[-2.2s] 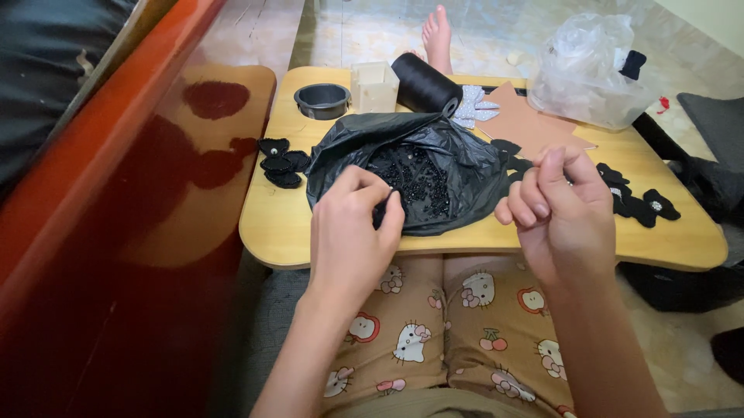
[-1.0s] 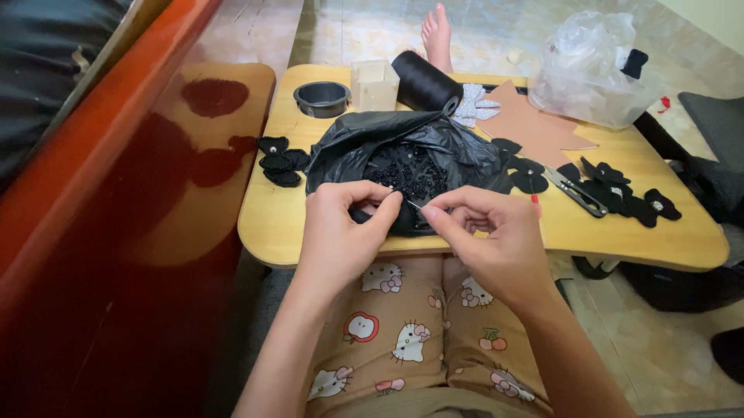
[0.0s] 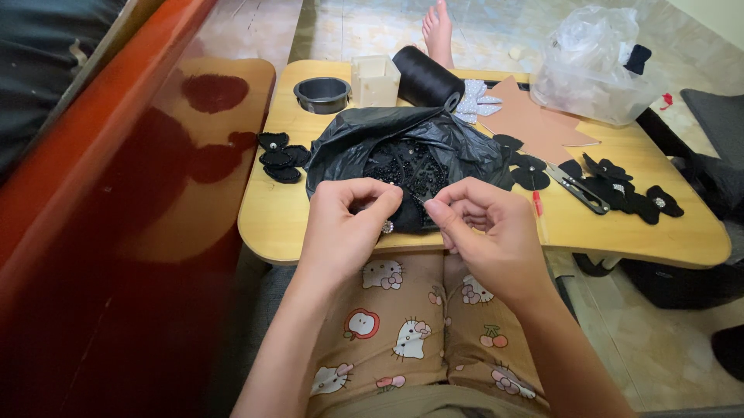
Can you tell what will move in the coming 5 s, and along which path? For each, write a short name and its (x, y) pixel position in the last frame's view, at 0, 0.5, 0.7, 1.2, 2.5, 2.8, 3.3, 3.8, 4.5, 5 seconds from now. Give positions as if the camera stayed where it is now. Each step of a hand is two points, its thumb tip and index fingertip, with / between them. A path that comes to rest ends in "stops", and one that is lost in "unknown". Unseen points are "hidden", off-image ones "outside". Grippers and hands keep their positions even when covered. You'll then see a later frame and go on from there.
black fabric bow with rhinestone center: (395, 218) (409, 221) (409, 221) (398, 220) (398, 195) (340, 191) (355, 184) (393, 195) (395, 189) (385, 192)
sewing needle with black thread: (417, 199) (423, 202) (422, 199) (429, 202) (445, 193) hidden hidden hidden hidden hidden
left hand: (395, 199)/(409, 204) (407, 206)/(419, 204) (405, 208)/(419, 204) (400, 202)/(412, 199) (401, 212)/(413, 211) (344, 205)/(355, 196) (367, 205)/(351, 199) (406, 220)/(395, 201) (419, 230)/(401, 193) (393, 232)/(393, 200)
right hand: (434, 206)/(429, 211) (433, 200)/(435, 203) (430, 203)/(429, 195) (435, 203)/(432, 193) (466, 181)/(460, 184) (572, 170)/(565, 171) (596, 160)/(583, 165) (434, 220)/(424, 227) (472, 189)/(446, 183) (566, 166)/(555, 165)

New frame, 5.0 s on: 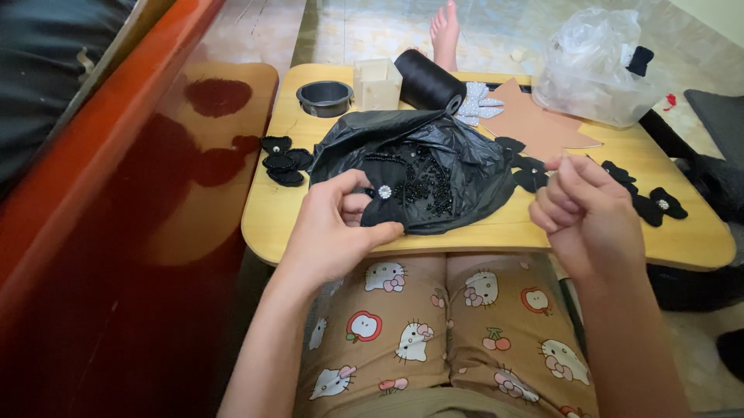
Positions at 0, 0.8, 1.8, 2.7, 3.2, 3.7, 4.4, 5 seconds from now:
black fabric bow with rhinestone center: (385, 193) (393, 219) (470, 312) stops
left hand: (392, 232)/(392, 200) (396, 259)/(394, 233) (299, 198)/(295, 194) (298, 204)/(293, 203) stops
right hand: (564, 165)/(553, 164) (569, 164)/(553, 163) (436, 200)/(433, 194) (434, 210)/(432, 205) (435, 213)/(431, 207) (435, 197)/(423, 186) (430, 209)/(425, 202) (427, 205)/(419, 187)

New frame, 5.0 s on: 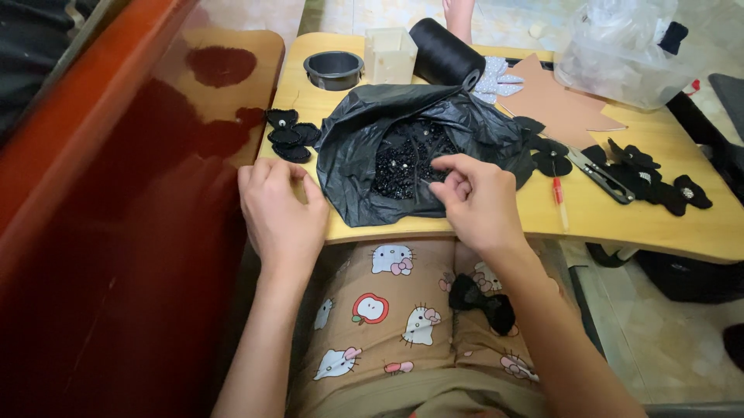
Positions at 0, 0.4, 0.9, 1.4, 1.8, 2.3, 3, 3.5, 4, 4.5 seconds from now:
left hand: (308, 186)/(301, 185) (306, 186)/(301, 184) (410, 183)/(414, 167) (415, 190)/(418, 183) stops
right hand: (440, 190)/(433, 171) (443, 188)/(438, 184) (446, 188)/(442, 184) (448, 191)/(444, 187) (449, 191)/(445, 186) (442, 184)/(436, 180) (438, 189)/(436, 187) (441, 190)/(437, 187) (444, 190)/(442, 186) (443, 186)/(431, 176)

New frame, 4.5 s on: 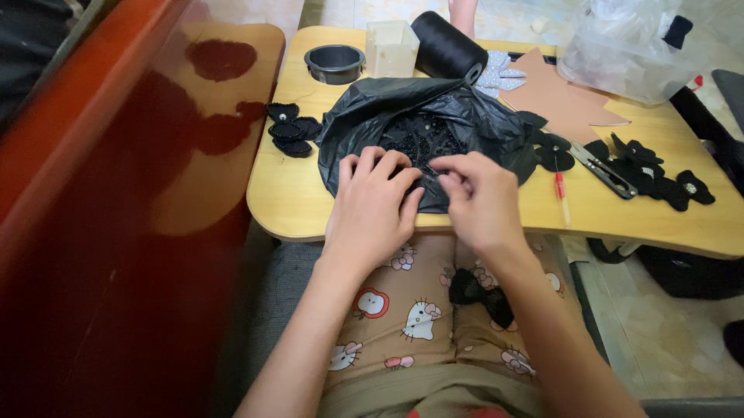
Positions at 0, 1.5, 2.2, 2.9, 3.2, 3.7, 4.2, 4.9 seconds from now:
sewing needle with black thread: (432, 173) (459, 189) (453, 195) (439, 192) (415, 191) stops
left hand: (419, 189)/(418, 179) (419, 197)/(417, 181) (420, 195)/(417, 180) (413, 209)/(400, 186) (414, 206)/(393, 185) (415, 209)/(404, 187) (417, 210)/(402, 181) (415, 208)/(399, 180)
right hand: (444, 182)/(432, 172) (474, 198)/(471, 194) (467, 206)/(464, 202) (455, 203)/(453, 198) (432, 199)/(426, 197) (435, 194)/(430, 190) (435, 196)/(428, 194) (428, 192)/(410, 188)

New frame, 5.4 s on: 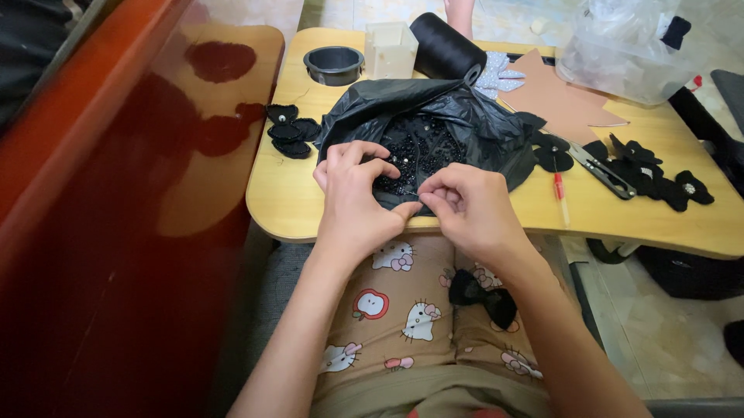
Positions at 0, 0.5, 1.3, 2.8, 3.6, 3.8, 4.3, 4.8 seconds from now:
black fabric bow with rhinestone center: (482, 297) (482, 297) (458, 302) (441, 290) stops
sewing needle with black thread: (413, 194) (413, 195) (480, 152) (470, 158) (472, 156) (471, 156) (461, 163) (504, 185)
left hand: (414, 210)/(399, 182) (415, 208)/(398, 178) (431, 165)/(438, 162) (459, 163)/(469, 156) (470, 171)/(469, 158) (465, 159)/(467, 150) (462, 176)/(463, 173) (488, 203)/(488, 201)
right hand: (432, 197)/(426, 197) (429, 199)/(422, 196) (480, 154)/(461, 140) (475, 154)/(464, 159) (481, 153)/(474, 171) (475, 152)/(465, 172) (483, 160)/(463, 154) (510, 158)/(498, 163)

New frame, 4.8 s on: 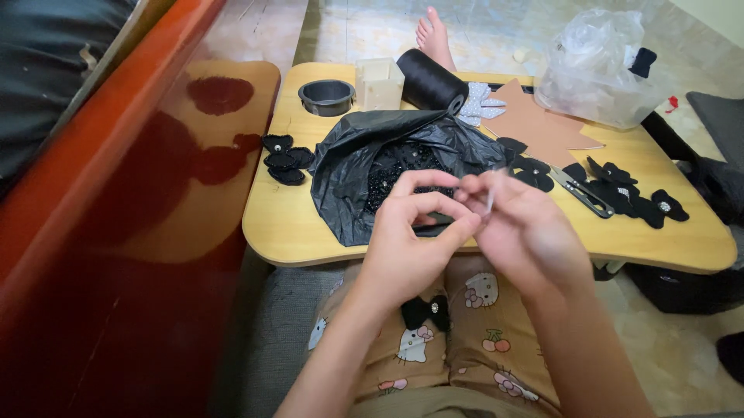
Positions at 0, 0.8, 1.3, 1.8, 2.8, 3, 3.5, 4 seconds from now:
black fabric bow with rhinestone center: (427, 312) (477, 275) (422, 290) (407, 295) (414, 260) (414, 258) (423, 250) (443, 225)
sewing needle with black thread: (488, 203) hidden hidden hidden (453, 224) (452, 226) (456, 218) (463, 219)
left hand: (473, 221)/(473, 219) (463, 215)/(472, 223) (453, 233)/(453, 238) (447, 244)/(449, 247) (439, 226)/(439, 216) (435, 222)/(436, 210) (442, 224)/(441, 207) (404, 172)/(454, 254)
right hand: (492, 178)/(482, 183) (566, 262)/(567, 266) (459, 215)/(446, 240) (457, 236)/(459, 253) (449, 237)/(440, 244) (446, 239)/(443, 244) (462, 235)/(460, 225) (474, 249)/(472, 238)

